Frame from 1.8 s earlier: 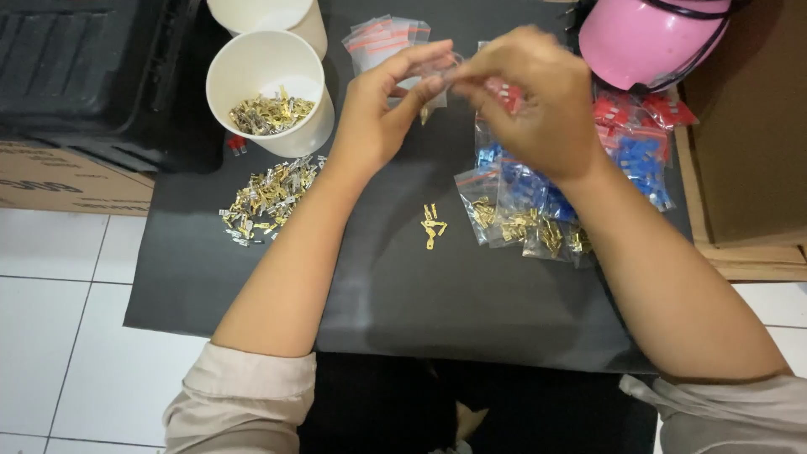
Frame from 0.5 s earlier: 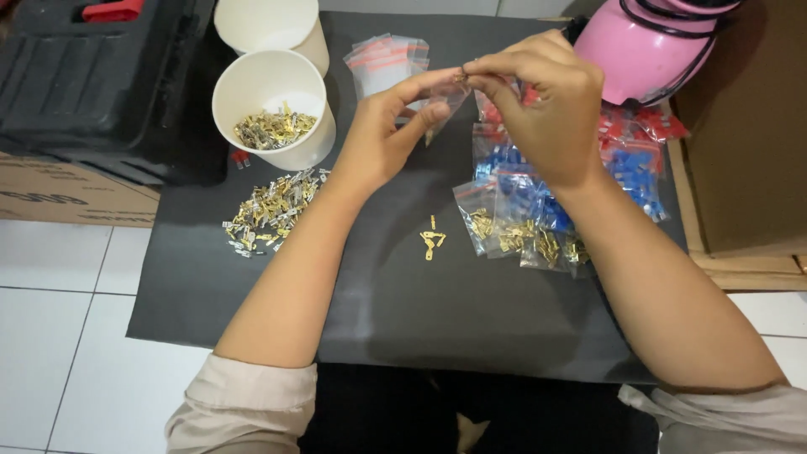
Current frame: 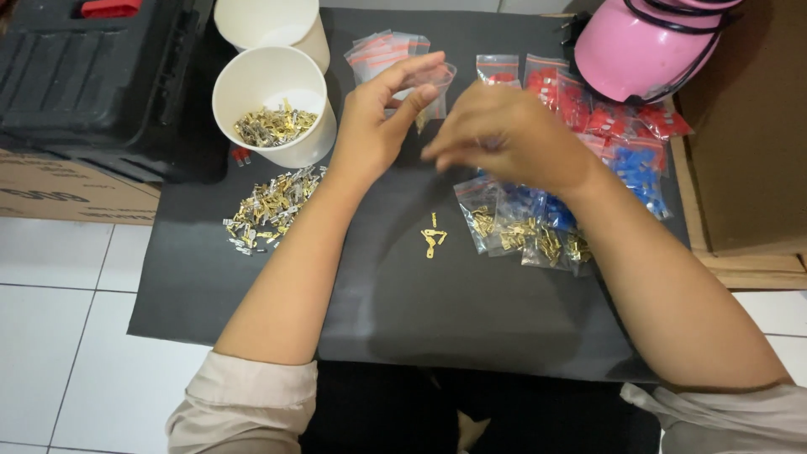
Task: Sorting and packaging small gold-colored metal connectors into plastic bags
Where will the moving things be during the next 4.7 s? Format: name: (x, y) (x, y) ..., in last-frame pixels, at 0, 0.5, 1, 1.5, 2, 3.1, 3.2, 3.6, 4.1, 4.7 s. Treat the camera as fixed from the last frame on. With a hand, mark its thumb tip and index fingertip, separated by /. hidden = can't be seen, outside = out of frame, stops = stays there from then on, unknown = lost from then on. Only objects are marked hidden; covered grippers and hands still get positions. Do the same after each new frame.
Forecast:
clear zip bag of gold connectors: (430, 97) (428, 95) (440, 108) (430, 98) (430, 98) (435, 100) (435, 100) (436, 100) (435, 101) (444, 110)
small gold connector: (434, 219) (428, 205) (456, 82) hidden hidden hidden hidden hidden hidden hidden
small gold connector: (432, 232) (432, 232) (432, 232) (432, 232) (432, 232) (432, 232) (432, 232) (431, 232) (446, 103) hidden
left hand: (434, 88)/(443, 59) (436, 86)/(442, 58) (445, 103)/(458, 72) (437, 90)/(445, 63) (437, 89)/(443, 62) (440, 90)/(448, 63) (439, 90)/(449, 62) (442, 90)/(449, 62) (441, 94)/(451, 65) (449, 104)/(461, 71)
right hand: (436, 164)/(425, 153) (428, 200)/(431, 208) (461, 74)/(467, 69) (427, 215)/(408, 220) (421, 214)/(422, 226) (430, 219)/(434, 215) (430, 230)/(439, 224) (435, 236)/(444, 233) (449, 97)/(459, 97) (463, 72)/(469, 81)

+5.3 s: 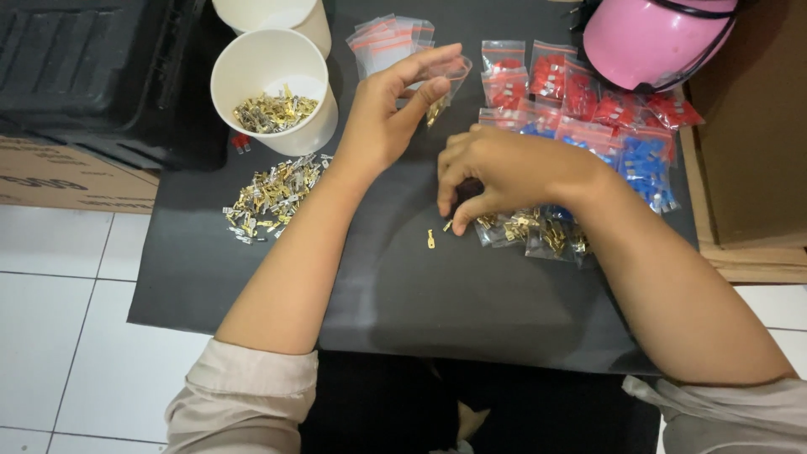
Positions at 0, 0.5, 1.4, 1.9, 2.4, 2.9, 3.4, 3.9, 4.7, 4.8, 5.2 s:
clear zip bag of gold connectors: (444, 90) (443, 89) (448, 97) (441, 88) (440, 85) (447, 92) (439, 87) (455, 42) (450, 58) (446, 66) (443, 86)
small gold connector: (448, 226) (434, 151) hidden hidden hidden hidden hidden hidden hidden hidden hidden
small gold connector: (430, 240) (430, 240) (430, 240) (430, 240) (427, 217) hidden hidden hidden hidden hidden hidden
left hand: (448, 79)/(459, 49) (446, 80)/(459, 51) (451, 89)/(465, 57) (439, 74)/(455, 48) (434, 73)/(451, 43) (448, 90)/(458, 45) (419, 58)/(443, 18) (454, 90)/(456, 64) (448, 81)/(448, 69) (444, 79)/(444, 78) (441, 69)/(440, 63)
right hand: (453, 238)/(451, 223) (433, 154)/(445, 148) (467, 59)/(474, 56) (438, 214)/(424, 202) (425, 217)/(432, 223) (467, 57)/(477, 48) (466, 74)/(493, 11) (464, 78)/(489, 31) (455, 99)/(473, 48) (451, 92)/(465, 53) (465, 65)/(468, 68)

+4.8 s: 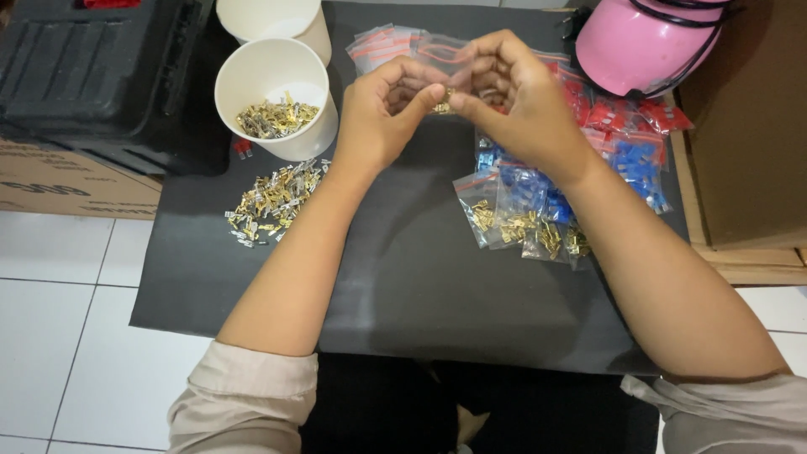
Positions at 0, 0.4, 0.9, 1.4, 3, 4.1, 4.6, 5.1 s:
clear zip bag of gold connectors: (444, 74) (441, 94) (443, 101) (442, 116) (441, 114) hidden hidden (688, 110)
left hand: (443, 88)/(442, 86) (440, 78)/(439, 72) (442, 85)/(441, 88) (443, 96)/(447, 99) (445, 86)/(452, 96) (469, 185)/(471, 179) (574, 291)/(596, 238) (581, 316)/(608, 241)
right hand: (449, 100)/(463, 62) (462, 74)/(466, 76) (461, 83)/(465, 84) (463, 96)/(464, 101) (461, 79)/(466, 93) unknown

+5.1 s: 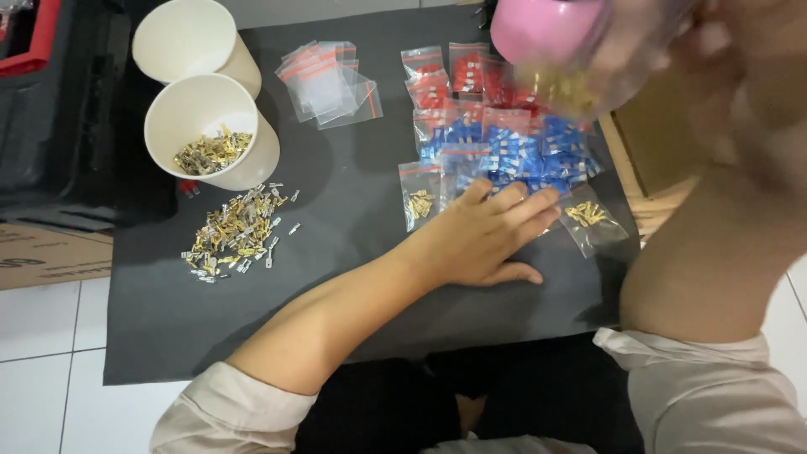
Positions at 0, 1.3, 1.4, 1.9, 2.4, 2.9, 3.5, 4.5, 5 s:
clear zip bag of gold connectors: (574, 78) (547, 182) (547, 182) (553, 180) (560, 183) (569, 180) stops
clear zip bag of gold connectors: (589, 219) (574, 199) (579, 197) (571, 204) hidden hidden (592, 204) stops
left hand: (542, 283)/(553, 208) (526, 264)/(524, 234) (526, 254)/(519, 225) (478, 174)/(486, 159) (492, 173)/(498, 157) (366, 214)/(392, 195) (155, 254)/(156, 239) (157, 248)/(166, 242) (168, 255)/(171, 245)
right hand: outside/(609, 67) (584, 189)/(587, 183) (592, 186)/(592, 183) (543, 207)/(558, 182) (550, 212)/(555, 175) (550, 229)/(575, 172) (256, 231)/(245, 225) (217, 218)/(218, 212) (200, 218)/(201, 214)

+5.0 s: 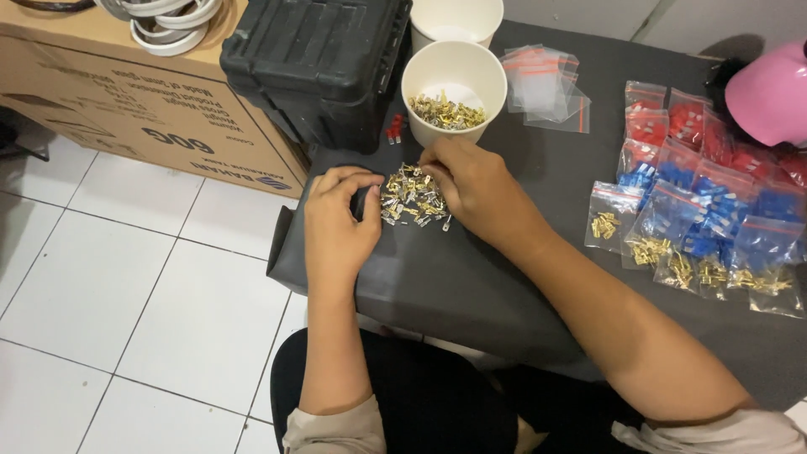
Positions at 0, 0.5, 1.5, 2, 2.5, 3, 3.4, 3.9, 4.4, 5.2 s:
small gold connector: hidden hidden (541, 167) (562, 170) (554, 167) stops
left hand: (376, 189)/(382, 181) (377, 180)/(373, 178) (478, 194)/(501, 191) (545, 160)/(550, 155) (544, 167)/(542, 168) (538, 164)/(539, 164) (554, 160)/(555, 156) (374, 194)/(375, 183) (379, 197)/(375, 188) (412, 184)/(413, 179)
right hand: (422, 167)/(423, 164) (424, 167)/(422, 160) (548, 169)/(549, 162) (583, 159)/(583, 155) (561, 167)/(567, 163) (559, 160)/(563, 156) (564, 149)/(568, 147) (490, 202)/(488, 200) (428, 186)/(430, 182) (438, 172)/(435, 171)

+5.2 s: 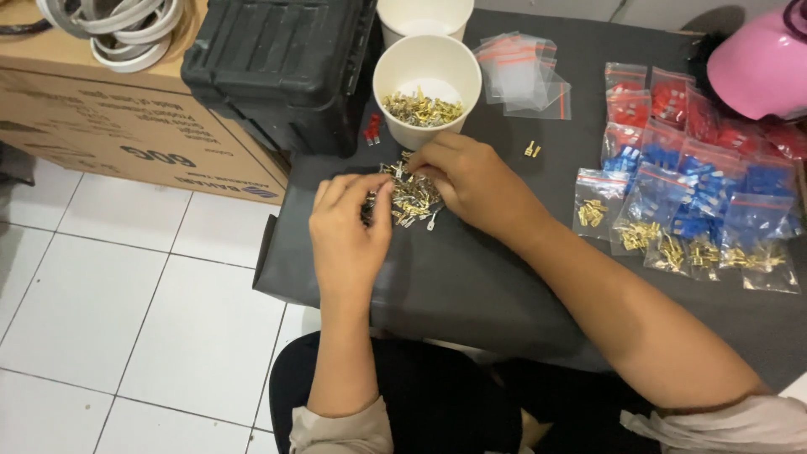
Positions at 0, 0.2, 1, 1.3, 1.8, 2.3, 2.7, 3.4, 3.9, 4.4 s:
small gold connector: hidden hidden (529, 189) (523, 179) (521, 168) stops
left hand: (391, 186)/(391, 181) (395, 193)/(399, 188) (532, 208)/(533, 191) (545, 210)/(541, 190) (539, 210)/(534, 181) (537, 209)/(528, 181) (535, 209)/(523, 180) (534, 210)/(527, 184) (390, 194)/(392, 178) (401, 190)/(400, 188)
right hand: (417, 171)/(415, 170) (439, 163)/(437, 160) (556, 169)/(551, 159) (553, 177)/(546, 171) (544, 170)/(544, 170) (551, 169)/(553, 170) (548, 168)/(551, 165) (542, 168)/(542, 166) (512, 182)/(508, 173) (419, 192)/(418, 187)

